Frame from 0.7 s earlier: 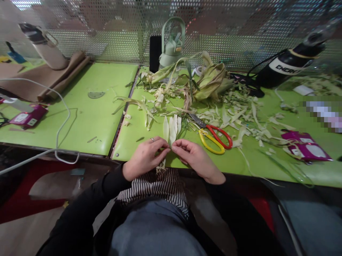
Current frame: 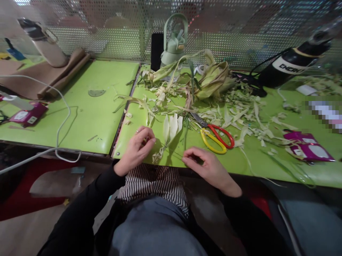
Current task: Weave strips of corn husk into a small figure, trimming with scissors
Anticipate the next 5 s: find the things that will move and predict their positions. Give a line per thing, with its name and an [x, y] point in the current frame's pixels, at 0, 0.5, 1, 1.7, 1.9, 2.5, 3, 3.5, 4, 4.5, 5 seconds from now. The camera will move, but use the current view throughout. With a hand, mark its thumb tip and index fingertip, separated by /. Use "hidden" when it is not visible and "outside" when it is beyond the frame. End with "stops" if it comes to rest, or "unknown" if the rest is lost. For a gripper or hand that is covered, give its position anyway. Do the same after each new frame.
tied corn husk bundle: [170, 134] [172, 136] [175, 135] [158, 85] [156, 85] [158, 74] [153, 74] [152, 77] [155, 83] [166, 90] [173, 95]
red and yellow scissors: [209, 132] [209, 132] [209, 132] [208, 131] [209, 131] [195, 135] [183, 124] [184, 126] [194, 128] [190, 128] [186, 126]
left hand: [154, 139]/[152, 143] [171, 148]/[168, 153] [167, 136]/[167, 149] [165, 99]/[168, 100] [164, 100]/[166, 101] [165, 89]/[167, 90] [161, 88]/[162, 87] [162, 90]/[162, 89] [163, 93]/[164, 89] [160, 92]/[165, 103] [170, 102]/[171, 113]
right hand: [181, 157]/[184, 161] [170, 153]/[175, 159] [187, 143]/[185, 148] [213, 138]/[213, 134] [217, 139]/[217, 133] [201, 138]/[187, 140] [191, 124]/[177, 134] [186, 125]/[178, 135] [188, 134]/[191, 134] [190, 128]/[195, 124] [176, 101]/[177, 105]

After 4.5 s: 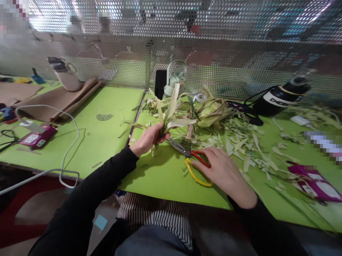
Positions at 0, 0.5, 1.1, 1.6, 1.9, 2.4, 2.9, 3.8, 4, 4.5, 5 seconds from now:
tied corn husk bundle: [168, 121] [174, 126] [173, 133] [175, 131] [175, 131] [172, 134] [171, 132] [178, 141] [177, 143] [177, 142] [177, 145]
left hand: [163, 123]/[167, 133] [172, 132]/[173, 142] [171, 132]/[172, 140] [175, 132]/[174, 141] [177, 137]/[175, 140] [177, 140]/[174, 141] [177, 139]/[173, 139] [175, 140]/[173, 140] [174, 142]/[171, 143] [174, 141]/[170, 143] [175, 143]/[173, 143]
right hand: [191, 158]/[196, 153] [177, 132]/[178, 135] [181, 135]/[182, 140] [185, 137]/[185, 138] [184, 138]/[183, 141] [184, 137]/[182, 139] [177, 139]/[178, 140] [177, 141]/[182, 146] [176, 141]/[183, 148] [175, 142]/[179, 148] [176, 142]/[177, 146]

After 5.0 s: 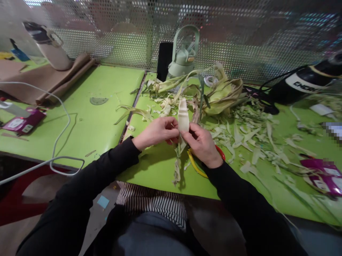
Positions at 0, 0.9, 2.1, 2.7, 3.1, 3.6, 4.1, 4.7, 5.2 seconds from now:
tied corn husk bundle: [182, 134] [178, 134] [182, 126] [181, 131] [181, 125] [178, 123] [181, 125] [180, 126] [203, 129]
left hand: [180, 132]/[178, 132] [176, 132]/[174, 134] [173, 116]/[170, 117] [145, 89]/[138, 71] [179, 124]/[176, 122] [172, 115]/[173, 118] [173, 125]/[172, 133] [160, 109]/[165, 113] [190, 133]/[188, 142]
right hand: [181, 130]/[182, 135] [179, 132]/[182, 139] [171, 139]/[172, 123] [171, 138]/[171, 137] [174, 148]/[166, 145] [176, 130]/[173, 131] [179, 131]/[182, 140] [182, 131]/[192, 145] [230, 103]/[214, 111]

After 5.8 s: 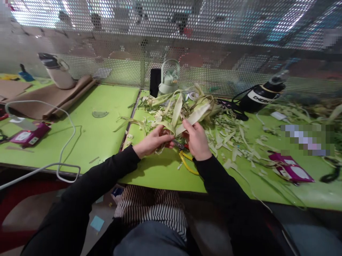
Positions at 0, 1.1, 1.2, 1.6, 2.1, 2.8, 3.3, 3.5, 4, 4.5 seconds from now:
tied corn husk bundle: [177, 124] [163, 113] [180, 116] [174, 125] [169, 128] [154, 130] [140, 117] [146, 116] [171, 127] [167, 132]
left hand: [175, 136]/[169, 132] [166, 124]/[165, 128] [174, 133]/[175, 132] [162, 139]/[160, 130] [157, 143]/[158, 137] [155, 143]/[157, 136] [137, 115]/[145, 127] [146, 119]/[156, 128] [159, 145]/[163, 134] [165, 140]/[167, 141]
right hand: [182, 120]/[182, 123] [184, 152]/[185, 145] [176, 145]/[172, 139] [168, 132]/[165, 129] [160, 135]/[159, 128] [201, 113]/[198, 117] [205, 140]/[218, 139] [212, 135]/[232, 145] [163, 134]/[157, 130] [170, 134]/[170, 145]

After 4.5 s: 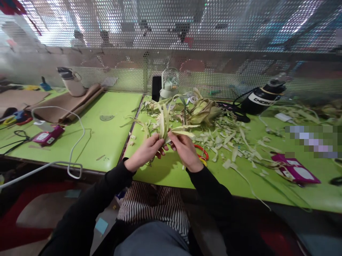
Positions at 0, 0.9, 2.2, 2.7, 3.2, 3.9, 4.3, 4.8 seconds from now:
tied corn husk bundle: [165, 132] [175, 128] [167, 124] [156, 118] [166, 124] [170, 130] [160, 127] [167, 125]
red and yellow scissors: [198, 154] [198, 154] [184, 152] [199, 139] [193, 138] [197, 146] [193, 147] [183, 152]
left hand: [164, 140]/[166, 141] [164, 137]/[164, 138] [167, 127]/[167, 135] [156, 119]/[159, 126] [164, 126]/[166, 135] [168, 132]/[167, 141] [162, 127]/[166, 128] [168, 132]/[174, 124]
right hand: [167, 133]/[168, 144] [168, 133]/[168, 131] [195, 158]/[188, 151] [192, 145]/[196, 141] [184, 149]/[192, 141] [189, 150]/[200, 154] [190, 151]/[197, 151] [165, 130]/[170, 136]

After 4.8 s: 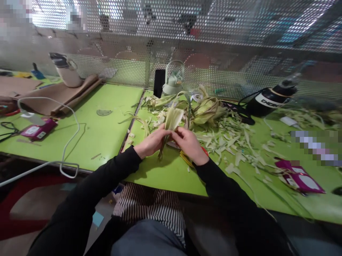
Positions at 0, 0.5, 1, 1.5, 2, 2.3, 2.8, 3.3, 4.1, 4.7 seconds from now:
tied corn husk bundle: [170, 125] [174, 125] [176, 128] [172, 124] [178, 125] [174, 127] [170, 129] [164, 127] [168, 129] [173, 130]
left hand: [171, 132]/[177, 124] [174, 137]/[177, 138] [174, 139]/[173, 140] [173, 136]/[170, 136] [172, 137]/[171, 136] [170, 135]/[168, 136] [171, 137]/[170, 137] [171, 135]/[170, 145] [169, 133]/[169, 138] [170, 137]/[172, 142]
right hand: [168, 130]/[172, 137] [178, 125]/[180, 130] [181, 125]/[179, 130] [180, 126]/[184, 128] [176, 130]/[179, 133] [175, 131]/[177, 131] [169, 136]/[169, 135] [171, 133]/[174, 128] [176, 129]/[176, 131] [179, 127]/[180, 127]

